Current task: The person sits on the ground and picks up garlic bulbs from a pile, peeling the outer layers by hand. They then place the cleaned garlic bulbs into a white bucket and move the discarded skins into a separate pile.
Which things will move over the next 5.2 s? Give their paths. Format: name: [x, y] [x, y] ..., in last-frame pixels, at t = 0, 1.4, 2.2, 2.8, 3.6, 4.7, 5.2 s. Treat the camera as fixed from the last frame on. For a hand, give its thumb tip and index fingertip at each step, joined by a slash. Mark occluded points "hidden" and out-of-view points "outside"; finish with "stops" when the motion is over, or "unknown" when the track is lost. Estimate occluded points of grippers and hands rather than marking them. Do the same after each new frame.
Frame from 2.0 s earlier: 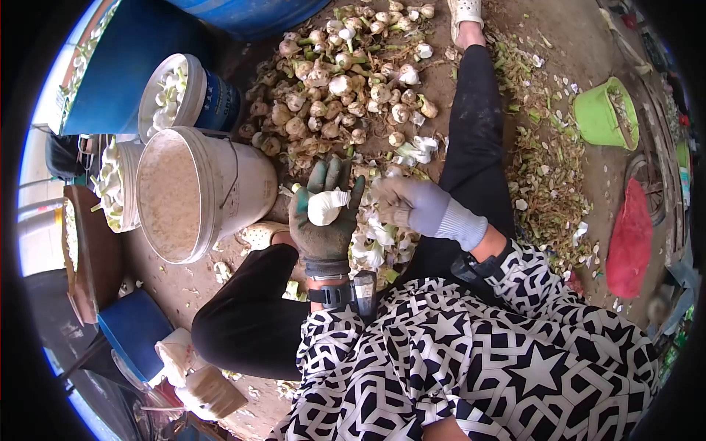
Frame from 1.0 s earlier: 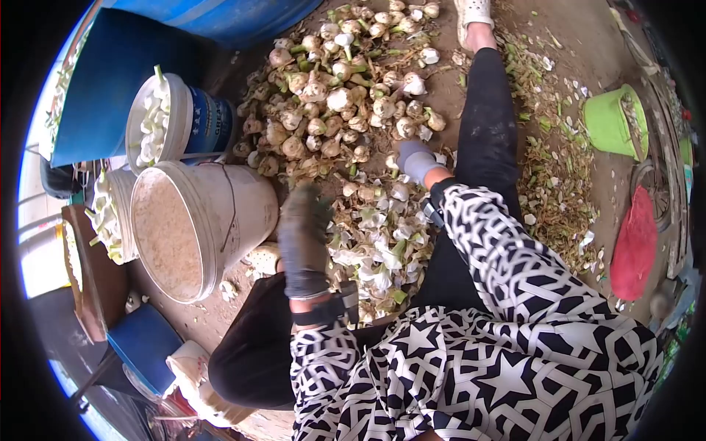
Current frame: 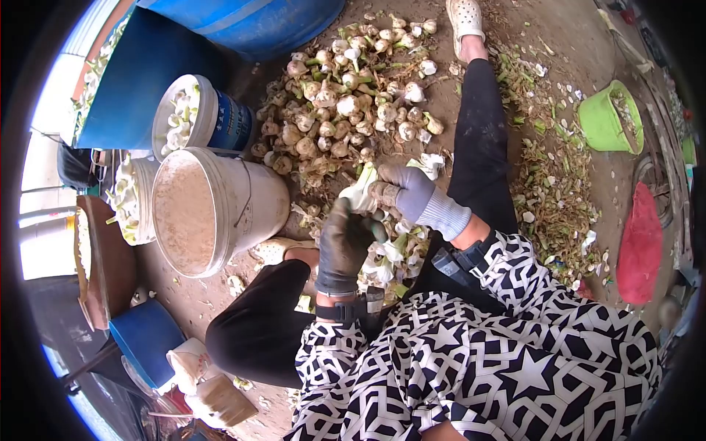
garlic bulb: [355, 198] [291, 189] hidden hidden hidden hidden hidden
garlic bulb: [400, 190] [400, 190] [353, 174] [352, 202] [322, 209] hidden hidden
garlic bulb: hidden hidden hidden hidden hidden [348, 183] [372, 192]
left hand: [351, 205]/[367, 198] [263, 189]/[281, 174] [366, 182]/[343, 165] [332, 202]/[360, 196] [298, 198]/[317, 175] [346, 187]/[345, 180] [380, 203]/[359, 184]
right hand: [372, 192]/[372, 193] [407, 218]/[410, 213] [360, 167]/[355, 162] [374, 194]/[368, 194] [437, 238]/[435, 263] [363, 187]/[356, 160] [377, 186]/[374, 183]

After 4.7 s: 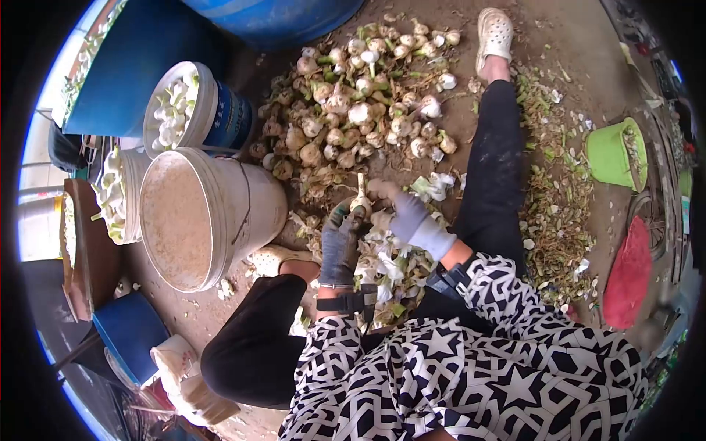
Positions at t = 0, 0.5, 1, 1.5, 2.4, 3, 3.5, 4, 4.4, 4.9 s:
garlic bulb: [360, 205] [393, 227] [377, 253] [382, 260] [374, 257] [365, 264] [341, 290] [344, 245] [339, 237] [368, 208]
left hand: [357, 211]/[356, 201] [402, 242]/[382, 219] [364, 251]/[365, 233] [360, 255]/[389, 238] [387, 252]/[372, 222] [371, 259]/[357, 230] [310, 273]/[341, 239] [305, 244]/[325, 211] [305, 235]/[318, 214] [296, 239]/[315, 216]
right hand: [378, 213]/[373, 184] [399, 220]/[394, 216] [397, 257]/[391, 262] [401, 248]/[396, 257] [384, 262]/[395, 250] [375, 284]/[397, 269] [406, 266]/[407, 261] [386, 287]/[383, 273] [402, 256]/[391, 229] [361, 218]/[356, 197]

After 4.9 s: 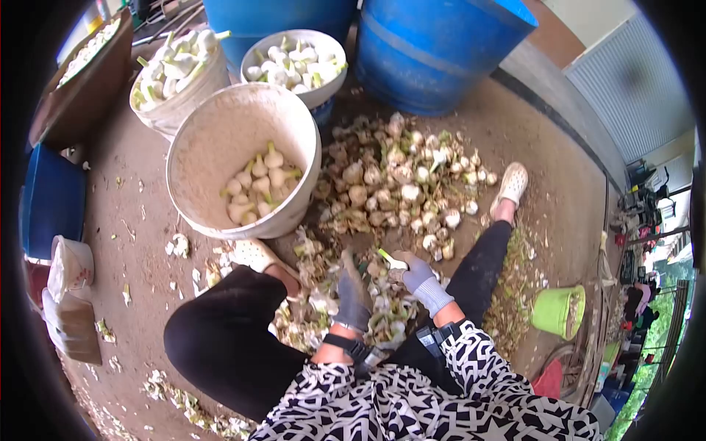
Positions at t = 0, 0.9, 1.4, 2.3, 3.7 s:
garlic bulb: hidden hidden hidden [373, 258] [435, 328]
left hand: [345, 253]/[357, 245] [334, 262]/[326, 256] [348, 265]/[339, 257] [378, 268]/[369, 249] [438, 308]/[445, 312]
right hand: [389, 268]/[391, 250] [324, 254]/[314, 244] [346, 266]/[349, 261] [394, 274]/[392, 256] [472, 329]/[463, 341]

